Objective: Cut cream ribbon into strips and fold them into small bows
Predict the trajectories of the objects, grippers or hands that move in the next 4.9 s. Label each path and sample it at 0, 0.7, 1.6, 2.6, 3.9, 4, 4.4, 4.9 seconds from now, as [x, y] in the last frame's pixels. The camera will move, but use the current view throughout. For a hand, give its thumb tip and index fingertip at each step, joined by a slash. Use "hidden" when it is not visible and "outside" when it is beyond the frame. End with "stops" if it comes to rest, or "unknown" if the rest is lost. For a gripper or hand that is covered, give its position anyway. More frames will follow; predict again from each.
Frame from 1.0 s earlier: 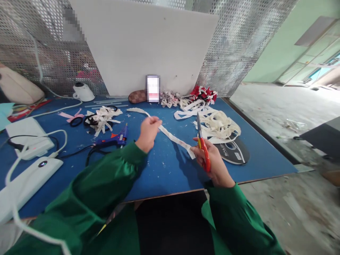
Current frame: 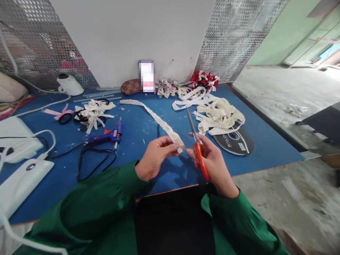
cream ribbon strip: [157, 119] [158, 123] [157, 126] [161, 124] [155, 124] [155, 123] [157, 126] [158, 126]
red and yellow handled scissors: [197, 145] [194, 146] [190, 142] [199, 138] [204, 151] [212, 162] [213, 182] [208, 179]
left hand: [183, 145]/[181, 144] [188, 153]/[185, 145] [184, 146]/[181, 147] [152, 121]/[146, 122] [183, 145]/[181, 146] [183, 145]/[181, 146] [185, 150]/[183, 147] [186, 151]/[183, 146]
right hand: [184, 154]/[189, 137] [183, 152]/[188, 141] [180, 147]/[184, 138] [186, 143]/[190, 133] [193, 161]/[194, 145] [201, 172]/[200, 155] [204, 190]/[202, 170] [198, 187]/[197, 166]

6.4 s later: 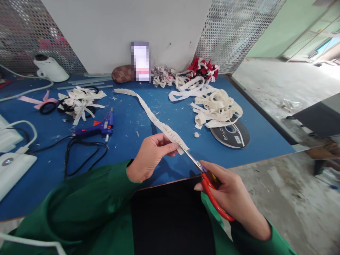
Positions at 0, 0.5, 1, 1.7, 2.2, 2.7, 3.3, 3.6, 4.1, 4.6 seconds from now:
cream ribbon strip: [155, 120] [155, 122] [156, 123] [157, 124] [157, 125] [157, 125] [159, 127] stops
left hand: [182, 145]/[180, 143] [186, 148]/[184, 143] [182, 144]/[183, 144] [183, 146]/[181, 142] [183, 146]/[182, 143] [182, 145]/[184, 137] [181, 143]/[180, 141] [182, 145]/[179, 142] [184, 147]/[182, 136] [185, 149]/[183, 136]

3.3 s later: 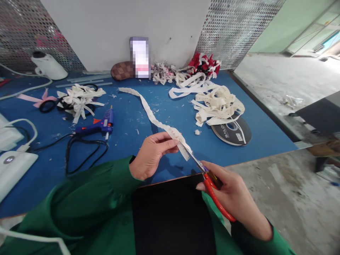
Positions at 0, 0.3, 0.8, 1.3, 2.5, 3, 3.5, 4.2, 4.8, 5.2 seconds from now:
cream ribbon strip: [159, 125] [159, 125] [160, 125] [161, 125] [163, 128] [163, 128] [164, 130] [164, 130] stops
left hand: [181, 141]/[180, 138] [182, 143]/[180, 140] [184, 144]/[182, 133] [185, 146]/[183, 133] [185, 144]/[184, 138] [185, 145]/[185, 139] [186, 147]/[186, 137] [182, 140]/[183, 138] [186, 145]/[186, 139] [185, 145]/[185, 139]

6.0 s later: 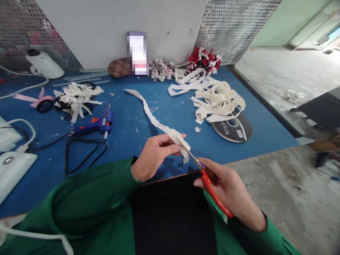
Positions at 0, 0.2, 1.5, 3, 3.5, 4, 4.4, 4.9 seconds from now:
cream ribbon strip: [167, 130] [167, 131] [168, 131] [170, 134] stops
left hand: [185, 147]/[186, 136] [185, 146]/[186, 136] [183, 144]/[183, 134] [184, 142]/[183, 136] [183, 144]/[183, 134] [185, 146]/[186, 134] [184, 144]/[186, 136] [182, 140]/[182, 135]

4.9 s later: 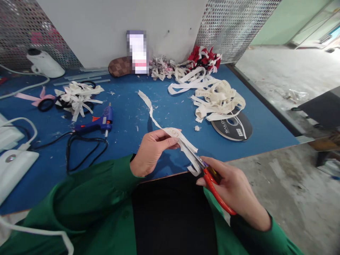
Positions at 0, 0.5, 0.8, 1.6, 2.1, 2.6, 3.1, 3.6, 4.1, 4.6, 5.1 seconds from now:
left hand: [182, 138]/[181, 133] [183, 140]/[183, 131] [183, 141]/[183, 130] [178, 134]/[184, 133] [182, 139]/[181, 132] [183, 140]/[182, 129] [185, 143]/[183, 130] [187, 148]/[184, 132] [183, 139]/[184, 133] [183, 140]/[183, 134] [185, 144]/[184, 132]

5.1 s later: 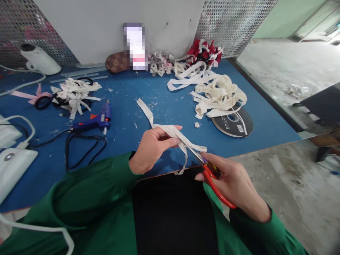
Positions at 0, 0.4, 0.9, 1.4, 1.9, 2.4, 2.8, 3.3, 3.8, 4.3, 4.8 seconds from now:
left hand: [184, 141]/[183, 128] [186, 144]/[185, 129] [185, 141]/[185, 130] [166, 121]/[166, 115] [174, 127]/[175, 123] [181, 136]/[180, 129] [183, 140]/[183, 129] [185, 142]/[184, 131] [185, 144]/[185, 132] [179, 132]/[183, 133] [182, 134]/[182, 130]

